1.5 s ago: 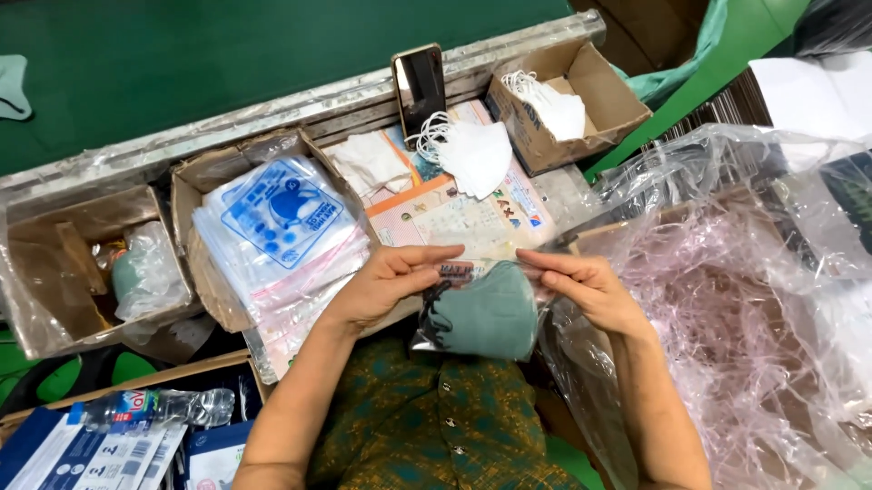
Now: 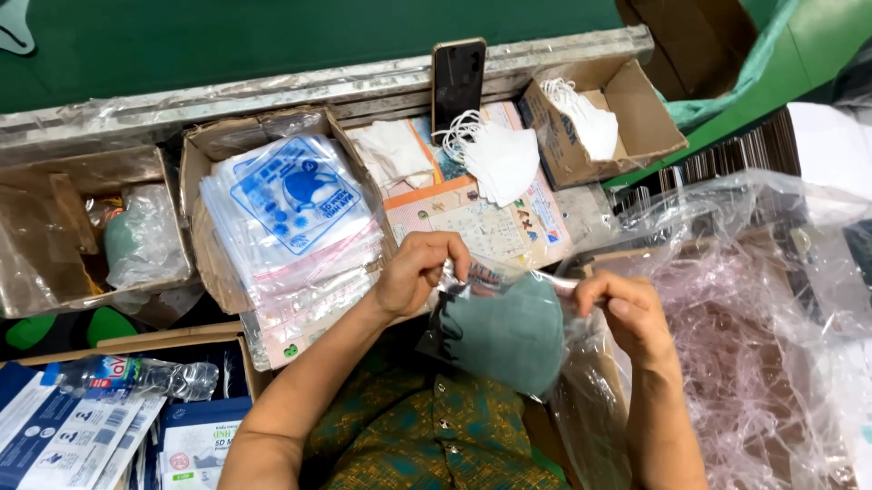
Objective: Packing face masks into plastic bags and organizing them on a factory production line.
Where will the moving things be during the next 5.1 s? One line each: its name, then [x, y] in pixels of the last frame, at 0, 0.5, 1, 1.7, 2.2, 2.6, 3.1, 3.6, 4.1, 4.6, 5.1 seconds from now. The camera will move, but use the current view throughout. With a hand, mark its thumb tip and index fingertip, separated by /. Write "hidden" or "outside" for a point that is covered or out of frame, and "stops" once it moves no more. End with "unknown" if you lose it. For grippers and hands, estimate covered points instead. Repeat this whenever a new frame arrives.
clear bag packed with green masks: [500, 331] [578, 28] hidden hidden hidden hidden hidden hidden hidden hidden hidden
bunch of green masks with black ear loops: [14, 24] [14, 24] [14, 24] outside [472, 243] [502, 241] [480, 267] [472, 279] [455, 261] [482, 264] [449, 266]
left hand: [440, 260]/[457, 275] [338, 128]/[321, 88] [265, 73]/[244, 38] [196, 9]/outside [396, 222]/[397, 163] [475, 307]/[456, 216] [481, 284]/[454, 222] [472, 289]/[457, 225] [404, 242]/[403, 225] [325, 185]/[324, 182] [437, 266]/[422, 206]
right hand: [604, 300]/[583, 310] [624, 86]/[647, 64] [504, 181]/[502, 174] [500, 201]/[495, 194] [515, 228]/[506, 189] [528, 236]/[548, 203] [484, 285]/[496, 239] [460, 287]/[464, 249] [448, 284]/[451, 272] [475, 278]/[482, 265] [467, 246]/[470, 233]

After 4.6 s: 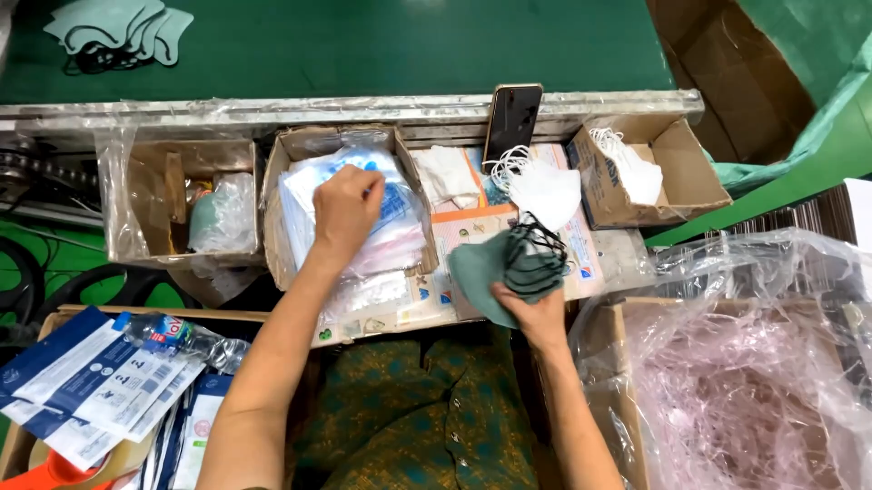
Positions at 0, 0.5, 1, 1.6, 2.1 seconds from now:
bunch of green masks with black ear loops: [507, 269] [477, 260] [538, 285] [519, 306] [510, 321]
clear plastic bag: hidden hidden [499, 269] [514, 293] [516, 298]
left hand: [379, 181]/[379, 179] [465, 268]/[460, 211] [497, 302]/[497, 192] [510, 292]/[524, 260] [505, 287]/[515, 236]
right hand: [499, 288]/[507, 278] [495, 253]/[500, 240] [548, 303]/[560, 270] [534, 306]/[538, 278] [575, 263]/[585, 246]

